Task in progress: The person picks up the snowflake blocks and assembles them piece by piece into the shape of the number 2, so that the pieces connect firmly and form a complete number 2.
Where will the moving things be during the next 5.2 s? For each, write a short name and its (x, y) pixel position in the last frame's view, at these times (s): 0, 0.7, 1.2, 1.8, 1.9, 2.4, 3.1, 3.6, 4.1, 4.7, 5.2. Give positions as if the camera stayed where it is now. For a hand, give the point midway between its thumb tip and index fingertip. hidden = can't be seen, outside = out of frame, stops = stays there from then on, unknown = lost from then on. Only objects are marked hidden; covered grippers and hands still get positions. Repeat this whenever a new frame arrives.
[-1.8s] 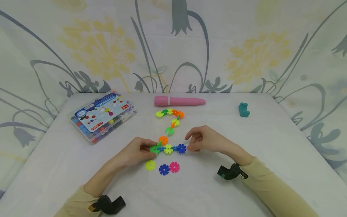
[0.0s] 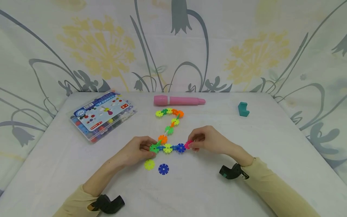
right hand: (190, 147) (191, 148) (189, 148) (187, 149) (188, 149) (189, 150) (181, 144) (167, 166) (164, 172) stops

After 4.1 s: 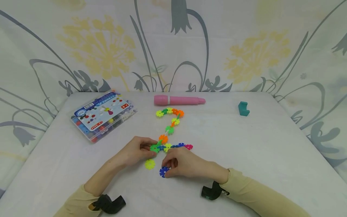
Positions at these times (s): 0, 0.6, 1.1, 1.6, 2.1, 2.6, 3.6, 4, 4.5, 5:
dark blue snowflake block: (164, 172) (166, 173) (166, 173) (195, 143) (198, 147) (197, 147) (194, 147) stops
right hand: (165, 171) (167, 172) (167, 172) (194, 141) (198, 143) (197, 144) (195, 146) (196, 145) (198, 139) (165, 162)

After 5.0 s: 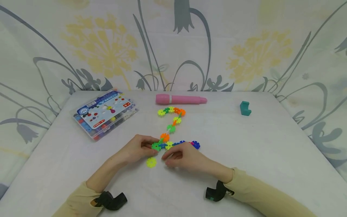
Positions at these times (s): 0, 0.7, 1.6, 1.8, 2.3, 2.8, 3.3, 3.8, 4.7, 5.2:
yellow snowflake block: (151, 162) (151, 163) (187, 162) (196, 160) (204, 161) (204, 142) stops
left hand: (161, 146) (160, 146) (161, 146) (161, 146) (161, 147) (160, 146) (160, 147) (161, 146) (165, 137) (198, 144)
right hand: (166, 161) (155, 167) (186, 164) (193, 162) (204, 161) (205, 142) (202, 142) (202, 142) (204, 144) (204, 145)

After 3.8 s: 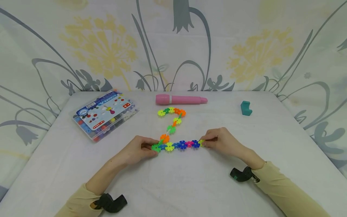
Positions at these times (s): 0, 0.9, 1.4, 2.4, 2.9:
left hand: (161, 147) (165, 138) (198, 145) (189, 141) (162, 145)

